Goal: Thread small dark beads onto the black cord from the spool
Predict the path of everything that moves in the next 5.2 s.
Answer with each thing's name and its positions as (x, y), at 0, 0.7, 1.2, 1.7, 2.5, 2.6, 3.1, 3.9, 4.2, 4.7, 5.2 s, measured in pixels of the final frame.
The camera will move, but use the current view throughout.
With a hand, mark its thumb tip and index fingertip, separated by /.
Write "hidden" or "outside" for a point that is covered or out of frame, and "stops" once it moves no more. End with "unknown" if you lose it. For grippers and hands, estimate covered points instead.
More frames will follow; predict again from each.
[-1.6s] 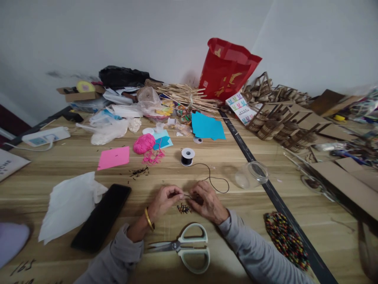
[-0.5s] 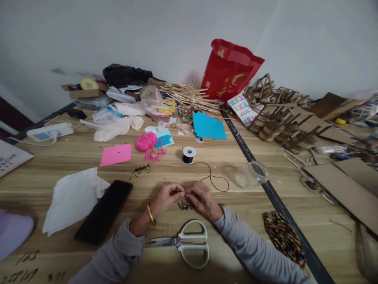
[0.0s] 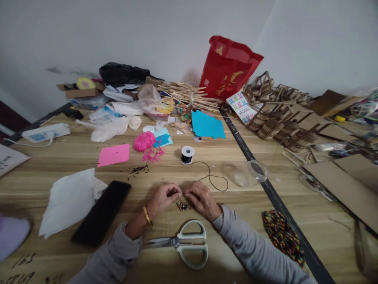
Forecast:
small dark bead: hidden (177, 203) (183, 191) stops
left hand: (181, 195)/(181, 197) (177, 203)/(179, 206) (182, 194)/(183, 192) (182, 195)/(183, 193) stops

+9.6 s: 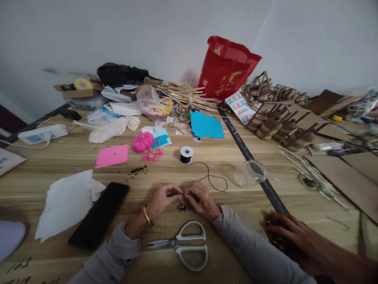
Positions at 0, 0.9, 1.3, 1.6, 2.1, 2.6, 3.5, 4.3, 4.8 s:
right hand: (186, 195)/(186, 197) (185, 196)/(185, 197) (184, 197)/(186, 198) (184, 197)/(185, 198) (183, 199)/(182, 196) (185, 197)/(186, 196) (186, 195)/(184, 196) (190, 192)/(190, 194) (208, 184)/(207, 186)

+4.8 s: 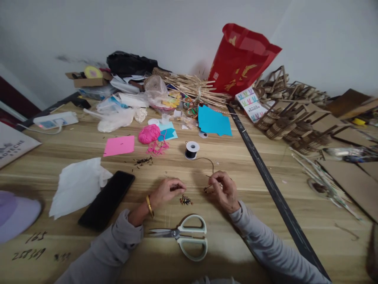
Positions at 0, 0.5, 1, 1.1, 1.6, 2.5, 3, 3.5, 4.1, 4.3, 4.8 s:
right hand: (213, 180)/(212, 182) (194, 189)/(193, 191) (192, 188)/(192, 191) (194, 186)/(194, 189) (194, 190)/(194, 193) (192, 191)/(191, 193) (192, 191)/(192, 193) (191, 191)/(192, 194) (191, 192)/(191, 194) stops

